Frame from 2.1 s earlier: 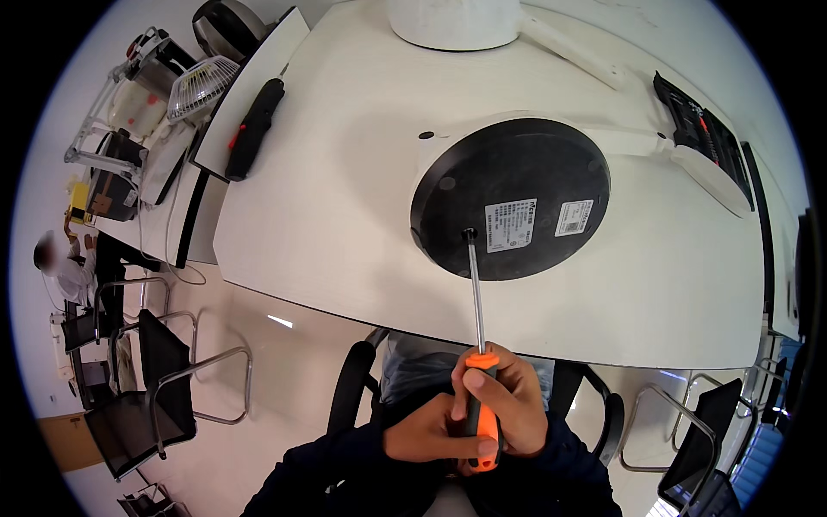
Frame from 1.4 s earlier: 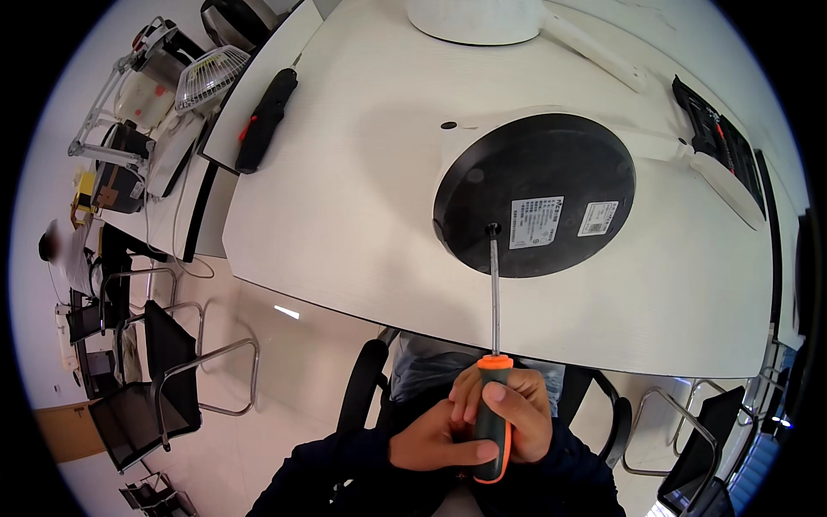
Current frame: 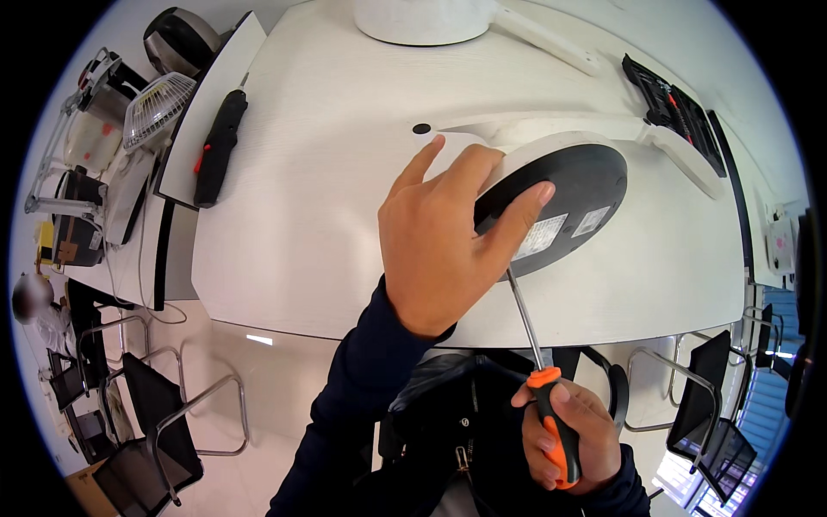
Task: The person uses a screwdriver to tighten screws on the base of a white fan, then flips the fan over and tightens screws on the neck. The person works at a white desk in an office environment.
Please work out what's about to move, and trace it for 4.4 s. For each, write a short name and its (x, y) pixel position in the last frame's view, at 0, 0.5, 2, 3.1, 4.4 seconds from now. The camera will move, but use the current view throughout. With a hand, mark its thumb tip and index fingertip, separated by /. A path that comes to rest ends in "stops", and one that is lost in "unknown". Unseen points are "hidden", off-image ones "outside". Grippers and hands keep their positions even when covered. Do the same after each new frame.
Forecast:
orange and dark grey screwdriver: (543, 375) (556, 367) (573, 362) (562, 373) (552, 357)
white desk lamp with round black base: (549, 200) (554, 203) (523, 206) stops
left hand: (539, 193)/(500, 181) (540, 191)/(501, 185) (514, 281)/(513, 219) (570, 387)/(576, 365) (560, 370)/(569, 365)
right hand: (564, 380)/(518, 401) (558, 383)/(541, 388) (579, 411)/(603, 403) (552, 437)/(612, 414) (559, 423)/(600, 412)

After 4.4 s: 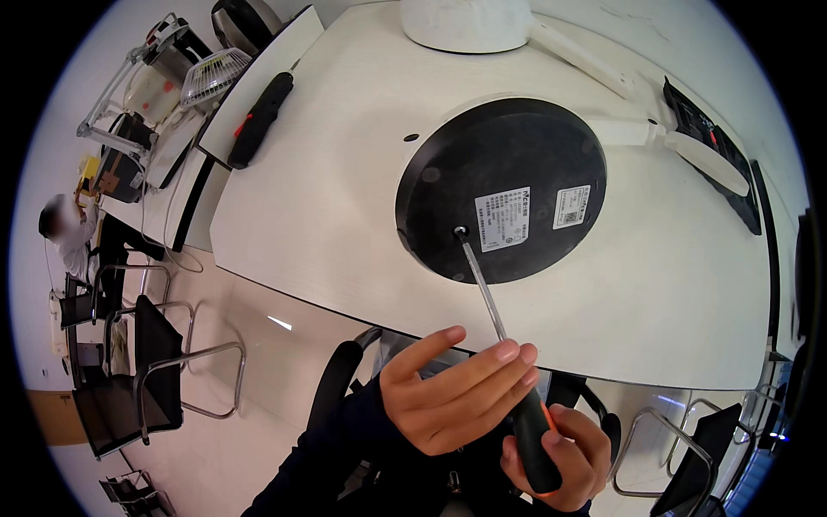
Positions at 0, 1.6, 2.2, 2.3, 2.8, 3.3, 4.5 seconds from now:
orange and dark grey screwdriver: (509, 362) (500, 374) (504, 374) (506, 376) (502, 384) (503, 388) (626, 167)
small silver screw: (461, 233) (455, 235) (453, 235) (453, 235) (459, 238) (459, 250) (361, 223)
left hand: (519, 382)/(527, 376) (504, 394)/(489, 385) (498, 394)/(519, 389) (498, 395)/(518, 390) (485, 358)/(491, 340) (449, 249)/(456, 235) (415, 260)/(398, 209)
right hand: (504, 444)/(551, 440) (484, 451)/(511, 457) (484, 455)/(515, 462) (484, 457)/(517, 463) (485, 466)/(514, 473) (486, 465)/(516, 472) (581, 169)/(584, 106)

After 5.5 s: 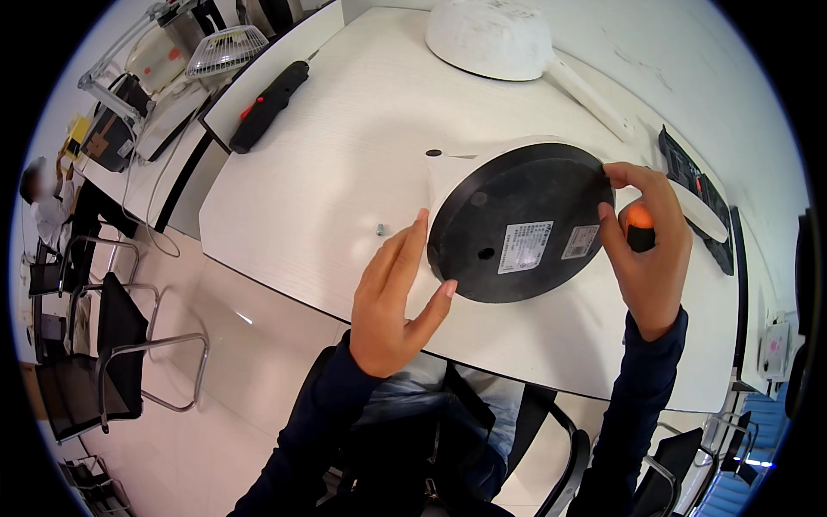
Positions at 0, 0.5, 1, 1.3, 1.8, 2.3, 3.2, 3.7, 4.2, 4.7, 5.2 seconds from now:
orange and dark grey screwdriver: (640, 226) (632, 237) (599, 373) (594, 364) (588, 360) (586, 366) (585, 371) (543, 384) (499, 342) (516, 344) (544, 351)
white desk lamp with round black base: (522, 221) (521, 221) (523, 220) (524, 220) (527, 226) (535, 228) (544, 235) (546, 241) (548, 254) (538, 255) (521, 260)
left hand: (444, 281)/(422, 212) (441, 278)/(420, 211) (443, 278)/(423, 211) (440, 267)/(422, 208) (422, 249)/(424, 235) (423, 248)/(427, 236) (429, 252)/(431, 236) (418, 262)/(426, 249) (434, 281)/(444, 262) (440, 284)/(450, 262) (462, 316)/(458, 288)
right hand: (612, 211)/(617, 177) (599, 223)/(600, 196) (503, 302)/(496, 254) (508, 297)/(493, 252) (507, 301)/(496, 260) (505, 306)/(502, 267) (505, 311)/(509, 273) (476, 303)/(499, 264) (472, 303)/(513, 275) (482, 307)/(527, 274) (509, 314)/(542, 278)

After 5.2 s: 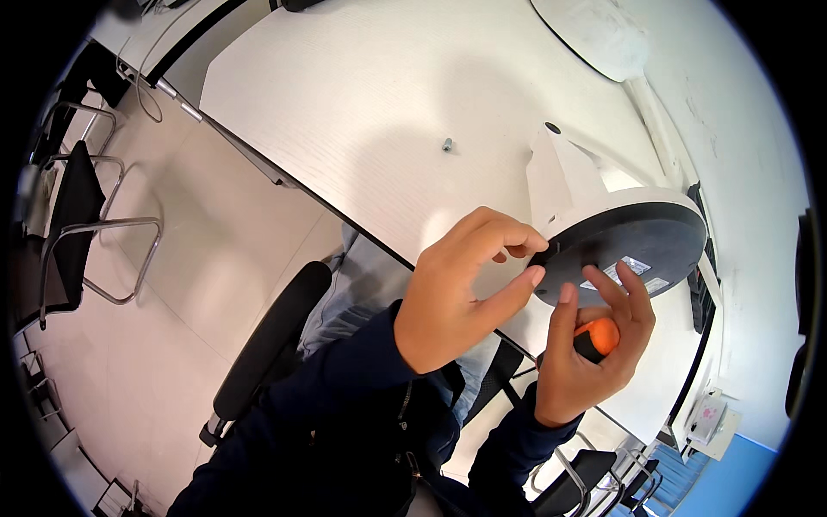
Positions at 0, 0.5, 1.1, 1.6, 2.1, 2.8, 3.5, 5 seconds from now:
orange and dark grey screwdriver: (594, 339) (596, 339) (590, 329) (597, 377) (618, 350) (623, 349) (627, 348) (625, 394)
white desk lamp with round black base: (616, 243) (614, 246) (601, 229) (607, 256) (578, 208) (634, 213) (600, 195) (611, 167)
left hand: (530, 275)/(539, 244) (536, 282)/(539, 262) (534, 304)/(531, 279) (550, 278)/(556, 201) (525, 195)/(501, 135) (580, 149)/(579, 79) (554, 176)/(561, 88) (446, 172)/(458, 167)
right hand: (566, 289)/(617, 267) (570, 296)/(615, 271) (569, 296)/(602, 269) (589, 333)/(610, 306) (609, 323)/(646, 299) (573, 315)/(626, 272) (618, 326)/(656, 293) (573, 468)/(585, 472)

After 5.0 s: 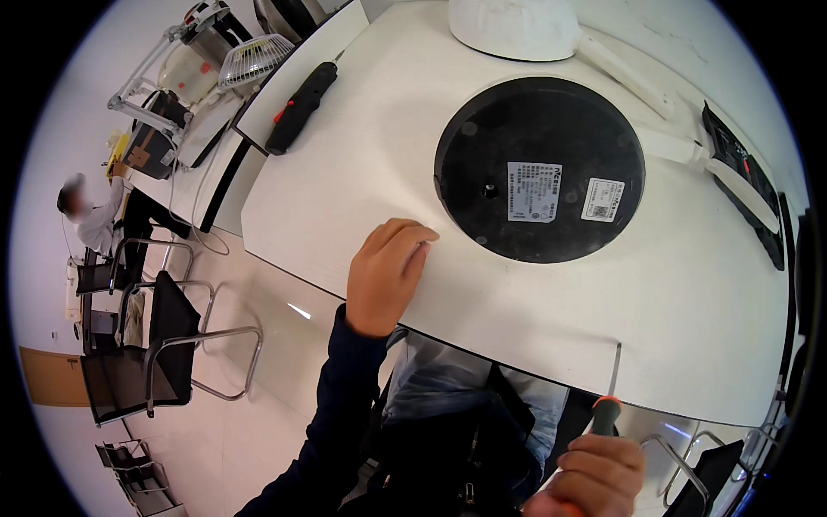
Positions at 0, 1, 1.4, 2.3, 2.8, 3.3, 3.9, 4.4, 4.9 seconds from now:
orange and dark grey screwdriver: (606, 408) (625, 493) (637, 498) (578, 386) (516, 387) (520, 361) (505, 333) (491, 331) (479, 328)
small silver screw: hidden (521, 376) (533, 382) (451, 282) (451, 270) (487, 212) (486, 193) stops
left hand: (418, 246)/(425, 238) (503, 385)/(482, 369) (515, 389)/(496, 371) (441, 301)/(425, 268) (434, 283)/(443, 230) (439, 292)/(455, 245) (456, 332)/(467, 297) (447, 341)/(458, 312) (434, 444)/(445, 429)

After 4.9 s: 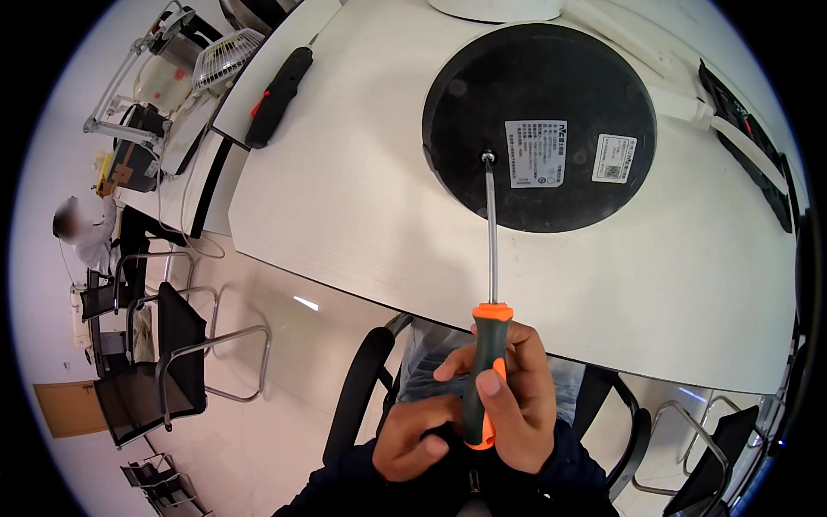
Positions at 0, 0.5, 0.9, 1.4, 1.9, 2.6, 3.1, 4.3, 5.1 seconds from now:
orange and dark grey screwdriver: (492, 310) (464, 306) (461, 305) (454, 301) (460, 304) (470, 307) (468, 316) (468, 307) (460, 293)
left hand: (453, 438)/(463, 420) (395, 398)/(470, 426) (400, 390)/(468, 384) (397, 364)/(455, 366) (443, 415)/(421, 366) (471, 424)/(426, 385) (420, 437)/(465, 408) (405, 418)/(472, 379) (401, 411)/(405, 343)
right hand: (483, 372)/(479, 332) (474, 378)/(436, 340) (472, 366)/(444, 324) (447, 355)/(430, 304) (456, 335)/(435, 286) (461, 355)/(424, 324) (477, 342)/(415, 327) (477, 330)/(407, 324) (422, 433)/(440, 346)

